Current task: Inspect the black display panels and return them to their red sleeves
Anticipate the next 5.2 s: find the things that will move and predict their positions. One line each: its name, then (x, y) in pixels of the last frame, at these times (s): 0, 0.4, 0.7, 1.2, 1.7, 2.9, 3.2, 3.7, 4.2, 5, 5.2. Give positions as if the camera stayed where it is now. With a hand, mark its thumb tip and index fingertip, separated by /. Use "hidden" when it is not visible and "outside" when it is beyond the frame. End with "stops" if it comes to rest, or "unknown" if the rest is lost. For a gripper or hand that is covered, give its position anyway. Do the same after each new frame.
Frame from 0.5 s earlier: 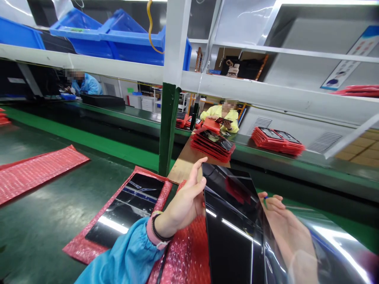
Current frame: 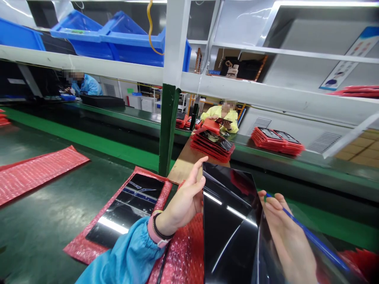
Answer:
black display panel: (235, 229) (233, 226) (235, 228) (223, 244) (203, 252) (131, 214) (130, 211) (135, 211) stops
black display panel: hidden hidden hidden hidden hidden (196, 246) (196, 246) (196, 246) (195, 245) (199, 237) (207, 225)
red bubble-wrap sleeve: (187, 252) (187, 252) (187, 252) (187, 252) (198, 267) (130, 221) (129, 218) stops
blue pen: (308, 233) (313, 237) (313, 238) (281, 235) (238, 223) (248, 222) (262, 228) (261, 278) (253, 276) (290, 269) outside
right hand: (266, 202)/(277, 196) (277, 207)/(288, 200) (272, 207)/(288, 201) (246, 207)/(253, 201) (227, 214)/(231, 203) (237, 209)/(235, 205) (250, 211)/(247, 208) (232, 247)/(227, 259) (216, 261)/(230, 279) (256, 241)/(243, 254) (303, 241)/(281, 241)

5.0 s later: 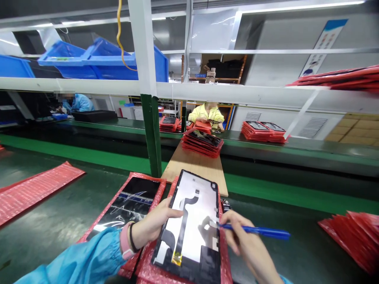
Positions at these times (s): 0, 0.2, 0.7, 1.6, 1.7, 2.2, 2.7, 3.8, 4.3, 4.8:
black display panel: (189, 225) (194, 211) (211, 193) (223, 185) (229, 185) (224, 188) (199, 166) (197, 166) (192, 179) (189, 180)
blue pen: (255, 230) (284, 233) (272, 209) (264, 219) (270, 222) (253, 222) (238, 221) (233, 222) (246, 227) (271, 240)
left hand: (187, 216)/(188, 203) (188, 202)/(188, 186) (191, 193)/(208, 190) (192, 192)/(196, 195) (185, 177)/(186, 183) (174, 161)/(174, 164) (161, 171)/(162, 175) (157, 158)/(158, 158) (153, 155)/(155, 157) (152, 154)/(154, 154)
right hand: (228, 214)/(221, 228) (260, 205)/(248, 210) (258, 190)/(231, 183) (242, 207)/(236, 190) (247, 208)/(244, 195) unknown

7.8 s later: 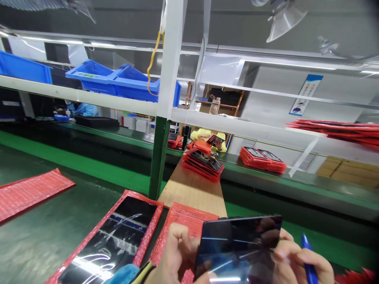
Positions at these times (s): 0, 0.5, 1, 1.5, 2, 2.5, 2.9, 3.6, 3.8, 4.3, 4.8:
black display panel: (238, 254) (238, 254) (231, 256) (227, 252) (222, 251) (227, 255) (230, 257) (229, 258) (228, 257) (224, 256) (227, 259)
blue pen: (309, 260) (286, 246) (283, 245) (275, 242) (275, 247) (286, 254) (295, 255) (292, 256) stops
right hand: (272, 246)/(290, 251) (264, 236)/(278, 237) (261, 242)/(275, 237) (252, 236)/(264, 231) (247, 231)/(256, 228) (254, 232)/(261, 219) (267, 233)/(271, 222) (256, 233)/(258, 221) (255, 231)/(256, 220) (251, 230)/(256, 221) (256, 233)/(260, 221)

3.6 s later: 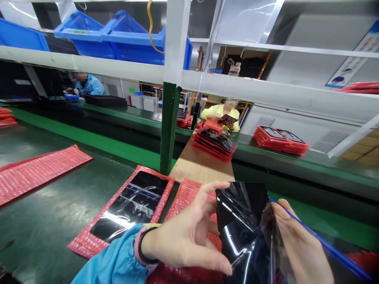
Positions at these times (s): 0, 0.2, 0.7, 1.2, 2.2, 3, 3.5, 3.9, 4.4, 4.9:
black display panel: (248, 237) (247, 236) (241, 233) (245, 238) (245, 236) (250, 244) (249, 241) (247, 239) (253, 256) (252, 254)
blue pen: (320, 241) (318, 239) (324, 245) (321, 242) (310, 239) (378, 194) (377, 178) (378, 175) outside outside
left hand: outside/(228, 187) outside/(229, 187) (226, 233)/(220, 172) (212, 235)/(222, 184) (229, 258)/(221, 174) (219, 213)/(206, 169) (218, 206)/(200, 165) (217, 204)/(200, 164) (220, 207)/(203, 163) (222, 208)/(204, 164)
right hand: (277, 214)/(279, 202) (276, 212)/(277, 201) (271, 211)/(277, 202) (278, 215)/(282, 202) (268, 206)/(277, 199) (352, 164)/(352, 162) (349, 151)/(342, 150) unknown

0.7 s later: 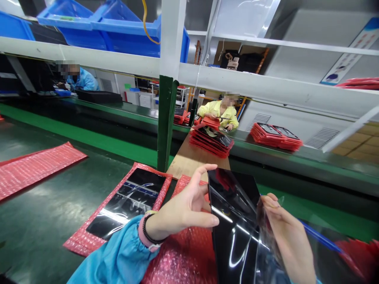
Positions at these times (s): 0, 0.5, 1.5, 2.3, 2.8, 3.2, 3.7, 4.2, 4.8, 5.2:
black display panel: (238, 227) (242, 231) (242, 230) (246, 237) (245, 234) (244, 232) (250, 249) (249, 247) (246, 244) (246, 244)
blue pen: (317, 235) (314, 233) (304, 231) (367, 186) (366, 171) (368, 169) (371, 165) (377, 163) (364, 165) (353, 167)
left hand: (223, 228)/(217, 168) (210, 230)/(220, 179) (227, 252)/(219, 169) (217, 208)/(204, 165) (216, 201)/(198, 161) (215, 200)/(198, 160) (217, 203)/(200, 159) stops
right hand: (267, 205)/(273, 196) (274, 208)/(277, 196) (264, 200)/(273, 193) (344, 158)/(344, 157) (341, 145)/(335, 145) unknown

